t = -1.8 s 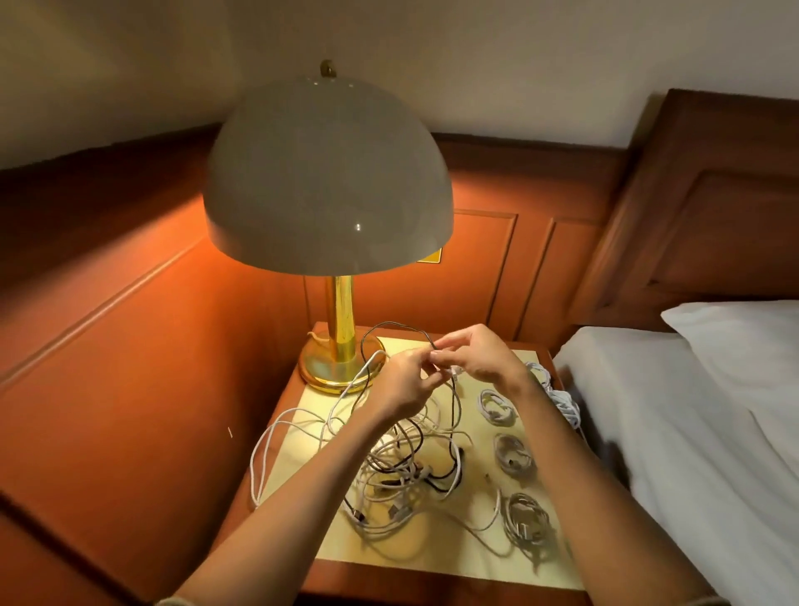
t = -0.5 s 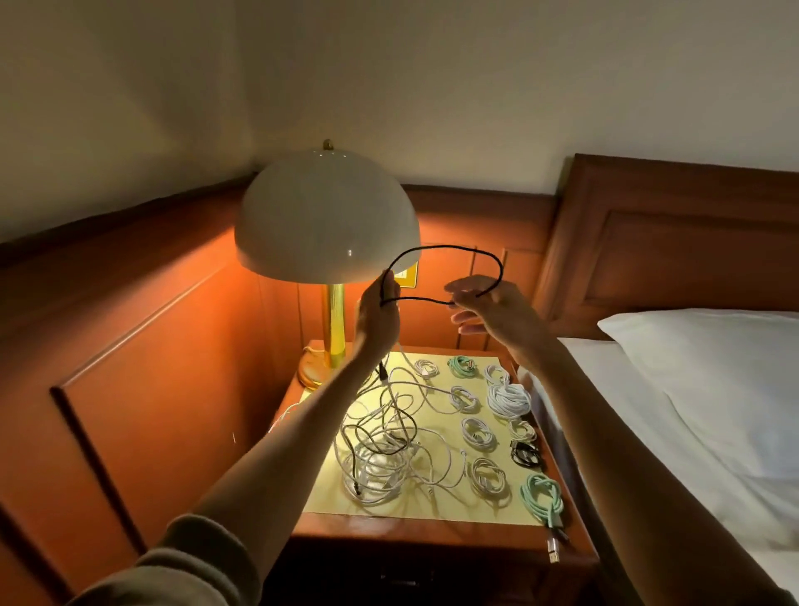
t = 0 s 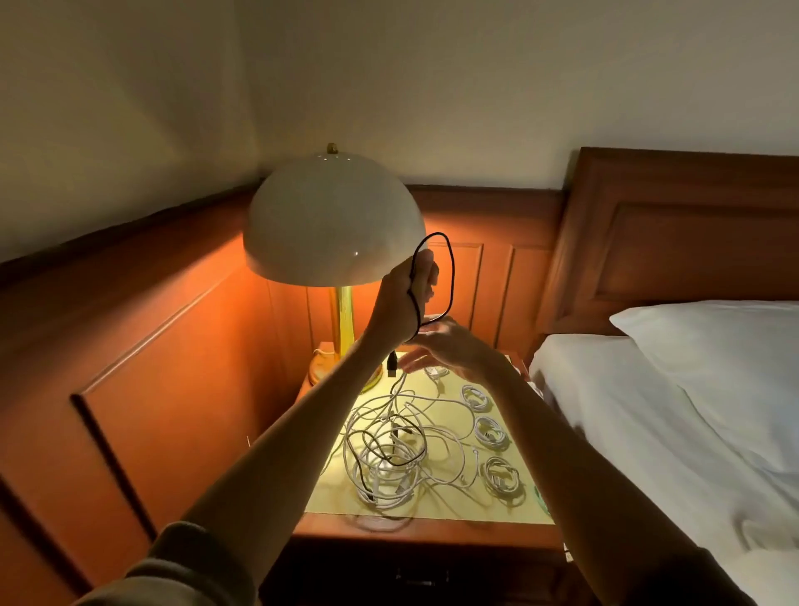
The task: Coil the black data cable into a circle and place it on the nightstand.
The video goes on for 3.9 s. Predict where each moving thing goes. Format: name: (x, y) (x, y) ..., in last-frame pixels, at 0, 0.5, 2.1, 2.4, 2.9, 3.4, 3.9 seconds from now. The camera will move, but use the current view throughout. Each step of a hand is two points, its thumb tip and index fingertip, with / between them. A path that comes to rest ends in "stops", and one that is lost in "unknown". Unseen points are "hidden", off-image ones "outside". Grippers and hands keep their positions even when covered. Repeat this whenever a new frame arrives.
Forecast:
black data cable: (441, 261) (439, 275) (388, 418) (469, 397) (392, 387) (411, 419) (374, 380)

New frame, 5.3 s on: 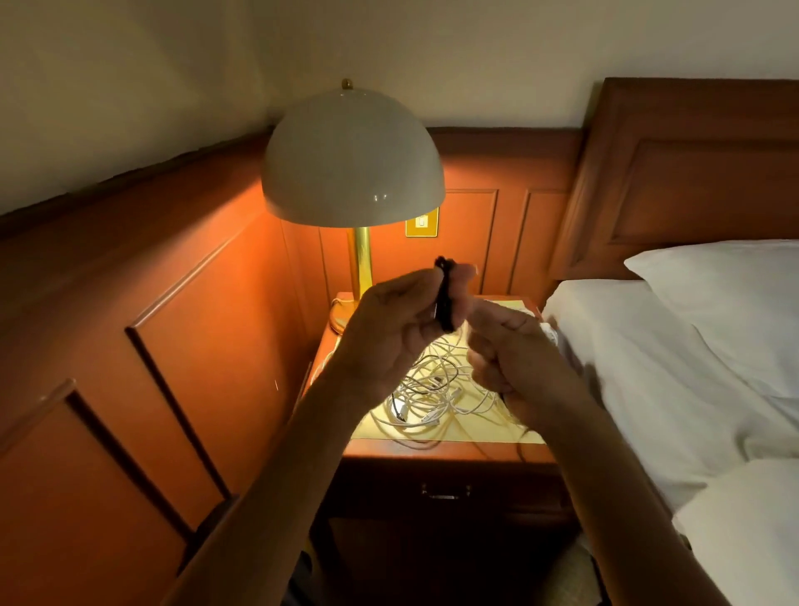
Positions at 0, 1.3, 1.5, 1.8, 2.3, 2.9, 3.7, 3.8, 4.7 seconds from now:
black data cable: (444, 295) (428, 290) (439, 334) (427, 327) (433, 313) (439, 327) (454, 342) stops
left hand: (434, 278)/(468, 277) (434, 300)/(437, 295) (426, 337)/(438, 349) (415, 303)/(445, 315) (425, 302)/(446, 296) (412, 291)/(444, 331) (432, 315)/(452, 342) (441, 312)/(450, 352) (437, 312)/(446, 349)
right hand: (465, 304)/(459, 325) (437, 341)/(433, 345) (464, 316)/(459, 316) (455, 307)/(436, 308) (450, 309)/(441, 340) (460, 312)/(453, 306) (459, 316)/(452, 331) (457, 322)/(451, 336) (466, 341)/(456, 338)

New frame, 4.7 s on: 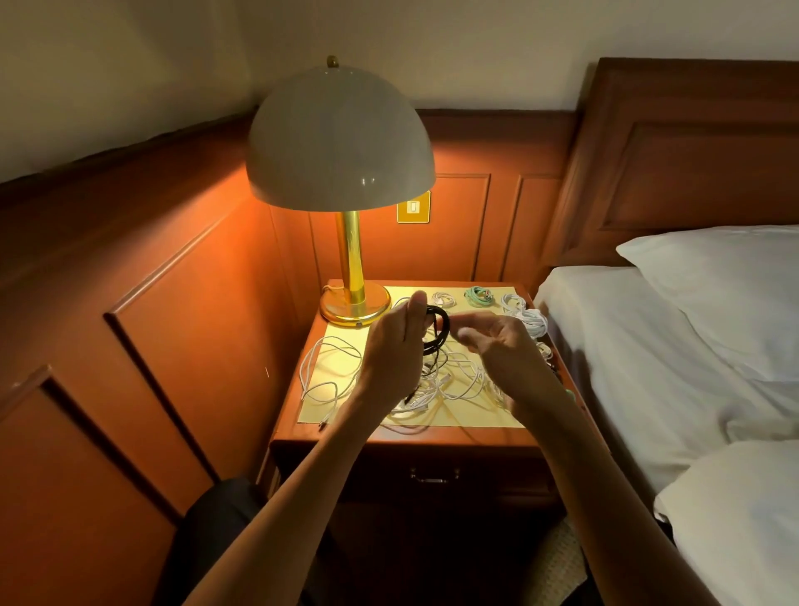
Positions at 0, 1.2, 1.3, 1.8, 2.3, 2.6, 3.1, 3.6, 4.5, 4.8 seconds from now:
black data cable: (436, 330) (432, 353) (434, 346) (450, 310) (428, 308) (430, 301) (428, 297) (434, 306) (421, 313) (429, 321)
left hand: (423, 297)/(432, 334) (436, 309)/(430, 352) (437, 294)/(428, 344) (438, 276)/(448, 312) (402, 269)/(426, 301) (402, 263)/(421, 303) (404, 257)/(415, 303) (415, 266)/(435, 307) (402, 276)/(417, 317) (419, 289)/(425, 324)
right hand: (451, 326)/(441, 323) (444, 348)/(437, 336) (451, 324)/(447, 316) (472, 280)/(471, 265) (477, 292)/(476, 287) (478, 303)/(490, 293) (479, 286)/(485, 281) (457, 299)/(452, 293) (441, 318)/(417, 314) (414, 329)/(409, 325)

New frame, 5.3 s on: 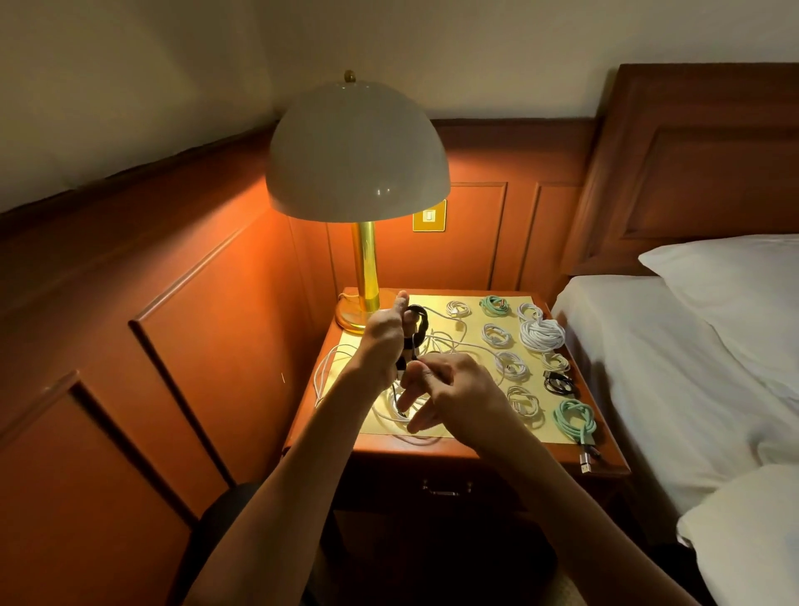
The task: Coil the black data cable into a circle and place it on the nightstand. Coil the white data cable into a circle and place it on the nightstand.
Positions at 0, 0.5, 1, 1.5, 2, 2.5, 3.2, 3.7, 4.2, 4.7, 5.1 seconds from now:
black data cable: (415, 330) (431, 336) (462, 337) (534, 313) (528, 313) (526, 315) (459, 332) stops
white data cable: hidden hidden hidden hidden hidden hidden hidden hidden (424, 328) (444, 247) (445, 222)
tangled bunch of cables: (397, 400) (397, 400) (397, 400) (397, 400) (428, 354) (425, 358) (393, 354) (388, 357) (394, 373) (409, 358) (417, 356)
left hand: (405, 294)/(420, 318) (420, 302)/(429, 328) (454, 309)/(471, 329) (472, 343)/(472, 333) (479, 398)/(471, 394) (491, 381)/(485, 378) (367, 354)/(376, 356) (380, 341)/(396, 345) (442, 344)/(438, 365) (389, 331)/(403, 333) (433, 285)/(423, 257)
right hand: (417, 365)/(405, 386) (447, 378)/(452, 370) (448, 370)/(469, 302) (515, 328)/(537, 294) (515, 325)/(534, 291) (512, 327)/(531, 293) (449, 342)/(468, 330) (430, 326)/(430, 317) (424, 324)/(423, 325) (458, 215)/(462, 216) (453, 186)/(455, 183)

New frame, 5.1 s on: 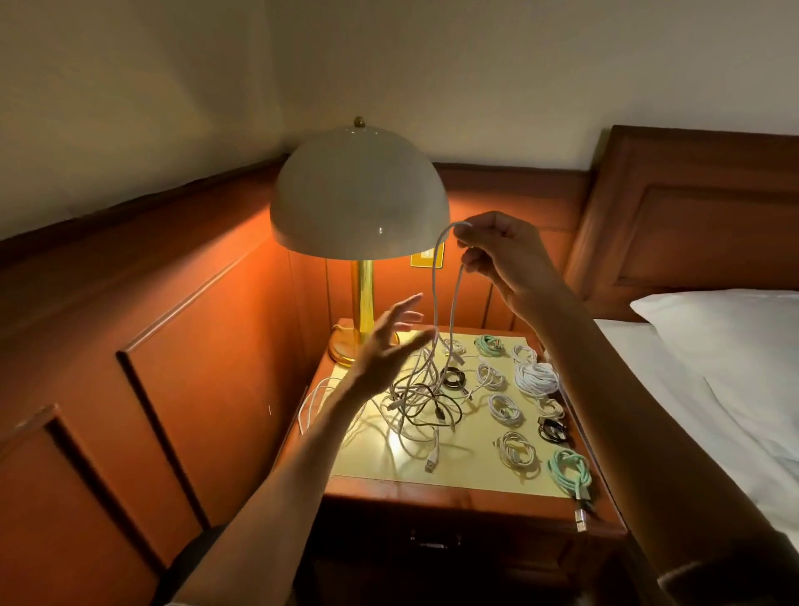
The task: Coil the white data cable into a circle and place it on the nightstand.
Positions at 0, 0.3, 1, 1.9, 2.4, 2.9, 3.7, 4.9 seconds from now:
white data cable: (447, 269) (429, 251) (411, 278) (474, 221) (473, 220) (477, 240) (431, 288) (480, 290)
tangled bunch of cables: (412, 400) (410, 394) (405, 408) (406, 402) (406, 410) (397, 409) (397, 409) (387, 413)
left hand: (432, 329)/(422, 298) (418, 280)/(432, 307) (430, 313)/(430, 335) (429, 355)/(419, 337) (436, 354)/(436, 356) (407, 290)/(430, 303) (399, 256)/(417, 269) (388, 328)/(398, 342)
right hand: (456, 235)/(459, 231) (470, 215)/(469, 217) (430, 293)/(427, 282) (482, 204)/(473, 217) (485, 193)/(475, 202) (488, 224)/(485, 235) (413, 319)/(416, 316) (477, 289)/(473, 296)

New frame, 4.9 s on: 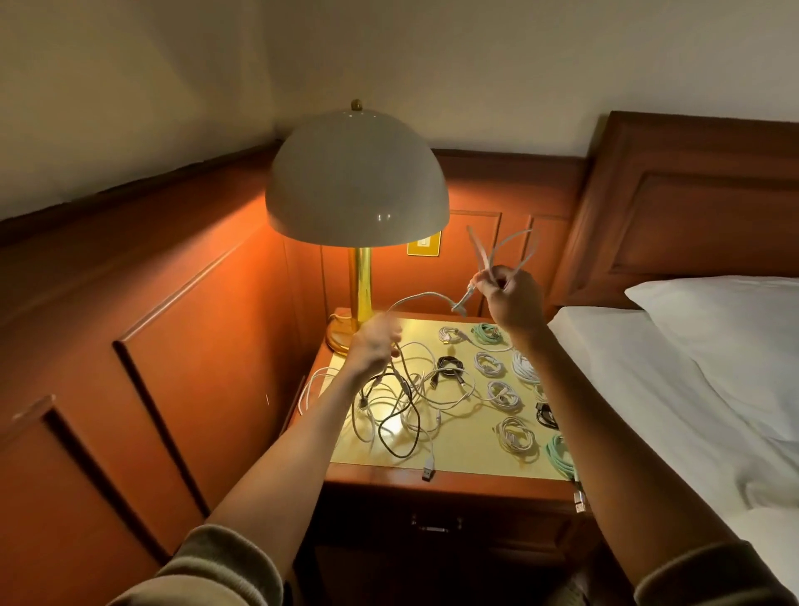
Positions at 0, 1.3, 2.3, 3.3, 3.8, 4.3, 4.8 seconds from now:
white data cable: (481, 277) (479, 298) (483, 341) (510, 429) (500, 555) (450, 407) (452, 411)
tangled bunch of cables: (390, 400) (435, 541) stops
left hand: (388, 316)/(398, 330) (450, 321)/(465, 332) (482, 331)/(496, 342) (472, 413)/(507, 429) (428, 359)/(441, 362) (427, 396)/(430, 411) (434, 379)/(438, 401)
right hand: (478, 276)/(474, 283) (466, 301)/(468, 320) (520, 286)/(487, 306) (486, 367)/(465, 363) (458, 420)/(449, 418) (473, 386)/(456, 386) (472, 416)/(466, 412)

